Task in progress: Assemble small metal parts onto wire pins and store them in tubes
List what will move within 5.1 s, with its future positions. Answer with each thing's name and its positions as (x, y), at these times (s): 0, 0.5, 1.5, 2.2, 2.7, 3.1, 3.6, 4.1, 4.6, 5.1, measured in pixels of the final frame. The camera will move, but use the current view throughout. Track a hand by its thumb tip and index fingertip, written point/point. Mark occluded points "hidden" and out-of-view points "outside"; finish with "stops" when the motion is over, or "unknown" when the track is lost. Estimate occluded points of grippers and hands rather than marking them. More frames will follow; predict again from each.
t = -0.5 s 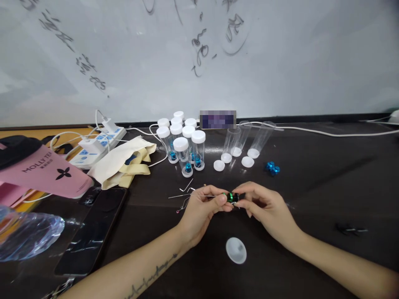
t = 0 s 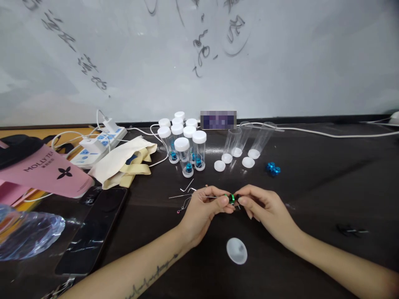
left hand: (232, 198)/(230, 197) (230, 195)/(228, 194) (229, 194)/(228, 195) (229, 194)/(227, 194) (230, 196)/(228, 195) (231, 196)/(228, 195) (231, 197)/(229, 196) (232, 196)/(229, 194) (230, 194)/(229, 194) (226, 191)/(225, 192)
right hand: (237, 197)/(235, 203) (242, 191)/(241, 211) (241, 192)/(239, 212) (235, 198)/(233, 198) (235, 198)/(233, 199) (235, 196)/(236, 209) (235, 195)/(237, 211) (236, 191)/(240, 211) (236, 188)/(241, 211) (245, 186)/(232, 190)

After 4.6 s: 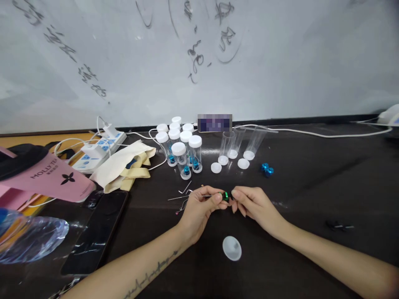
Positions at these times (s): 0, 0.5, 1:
right hand: (230, 189)/(235, 210) (238, 186)/(227, 191) (242, 186)/(227, 190)

